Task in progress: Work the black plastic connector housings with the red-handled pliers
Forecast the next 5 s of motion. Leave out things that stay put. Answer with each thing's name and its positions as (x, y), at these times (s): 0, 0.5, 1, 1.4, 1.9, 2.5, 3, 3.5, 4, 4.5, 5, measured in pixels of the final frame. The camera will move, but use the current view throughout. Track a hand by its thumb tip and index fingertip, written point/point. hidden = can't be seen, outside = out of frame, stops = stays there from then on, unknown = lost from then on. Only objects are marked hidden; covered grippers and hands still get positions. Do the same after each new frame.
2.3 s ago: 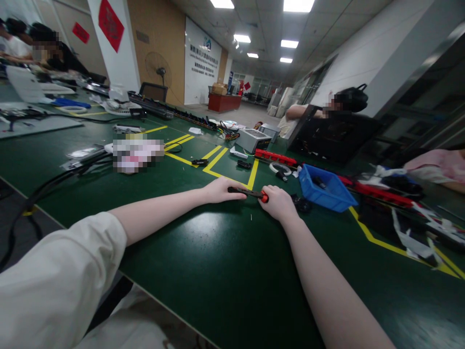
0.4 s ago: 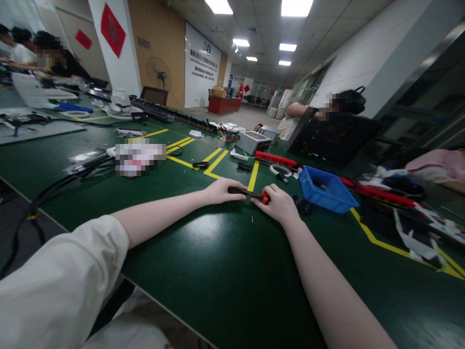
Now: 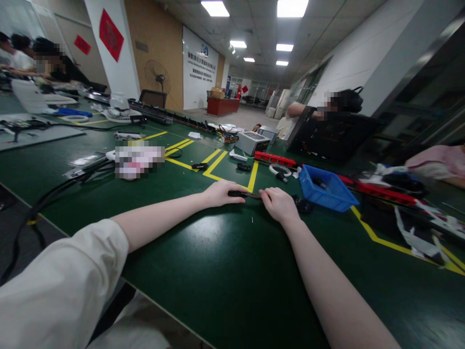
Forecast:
left hand: (245, 202)/(248, 192) (244, 205)/(249, 192) (246, 203)/(250, 192) (246, 204)/(245, 193) (236, 201)/(246, 192) (242, 205)/(242, 197) (244, 209)/(242, 198) (245, 202)/(241, 197) (244, 207)/(240, 199) (244, 206)/(240, 198) (245, 209)/(242, 193)

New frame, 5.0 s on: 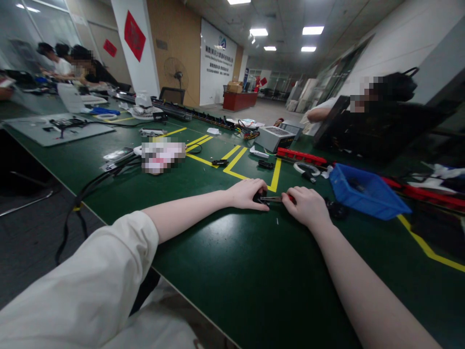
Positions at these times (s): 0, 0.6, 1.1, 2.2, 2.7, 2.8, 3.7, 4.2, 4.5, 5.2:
left hand: (269, 210)/(266, 193) (271, 203)/(271, 197) (271, 202)/(272, 195) (270, 201)/(274, 193) (270, 201)/(272, 194) stops

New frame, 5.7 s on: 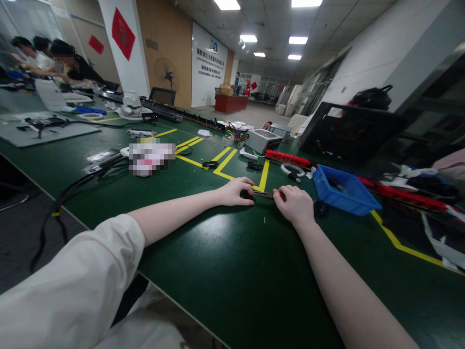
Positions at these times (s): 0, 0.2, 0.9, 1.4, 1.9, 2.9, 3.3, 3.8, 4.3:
left hand: (253, 204)/(251, 198) (253, 203)/(251, 198) (252, 204)/(252, 198) (253, 205)/(252, 198) (254, 207)/(258, 188) (259, 203)/(258, 190) (259, 207)/(255, 192) (259, 210)/(247, 199) (258, 204)/(253, 194)
right hand: (274, 191)/(279, 199) (273, 191)/(278, 199) (272, 191)/(277, 199) (271, 192)/(276, 202) (271, 192)/(277, 202) (265, 195)/(276, 200) (262, 200)/(275, 202) (270, 200)/(272, 200) (268, 200)/(273, 200)

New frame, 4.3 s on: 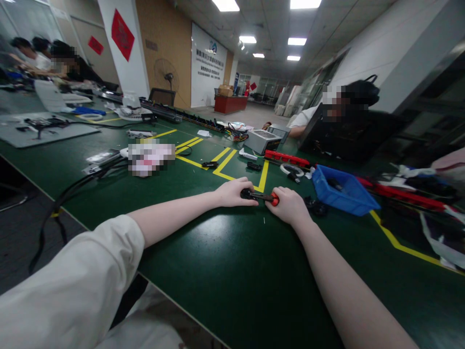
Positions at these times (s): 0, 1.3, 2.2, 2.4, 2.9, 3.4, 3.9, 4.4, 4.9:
left hand: (257, 205)/(252, 194) (257, 200)/(257, 189) (256, 198)/(258, 189) stops

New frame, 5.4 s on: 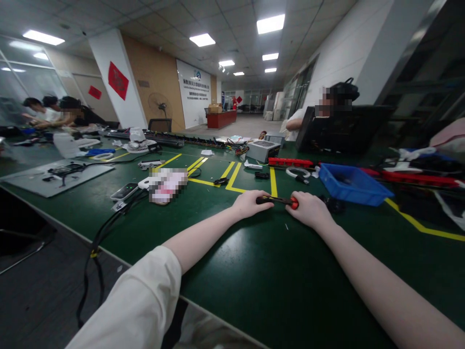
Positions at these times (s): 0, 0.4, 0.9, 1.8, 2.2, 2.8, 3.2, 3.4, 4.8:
left hand: (273, 205)/(271, 198) (270, 207)/(272, 202) (267, 207)/(270, 206) (269, 205)/(270, 207) (269, 204)/(269, 207) (272, 211)/(271, 209) stops
right hand: (288, 205)/(293, 204) (287, 204)/(292, 204) (280, 206)/(290, 205) (281, 206)/(289, 205) (281, 205)/(289, 205) (293, 197)/(290, 202) (289, 198)/(291, 205) stops

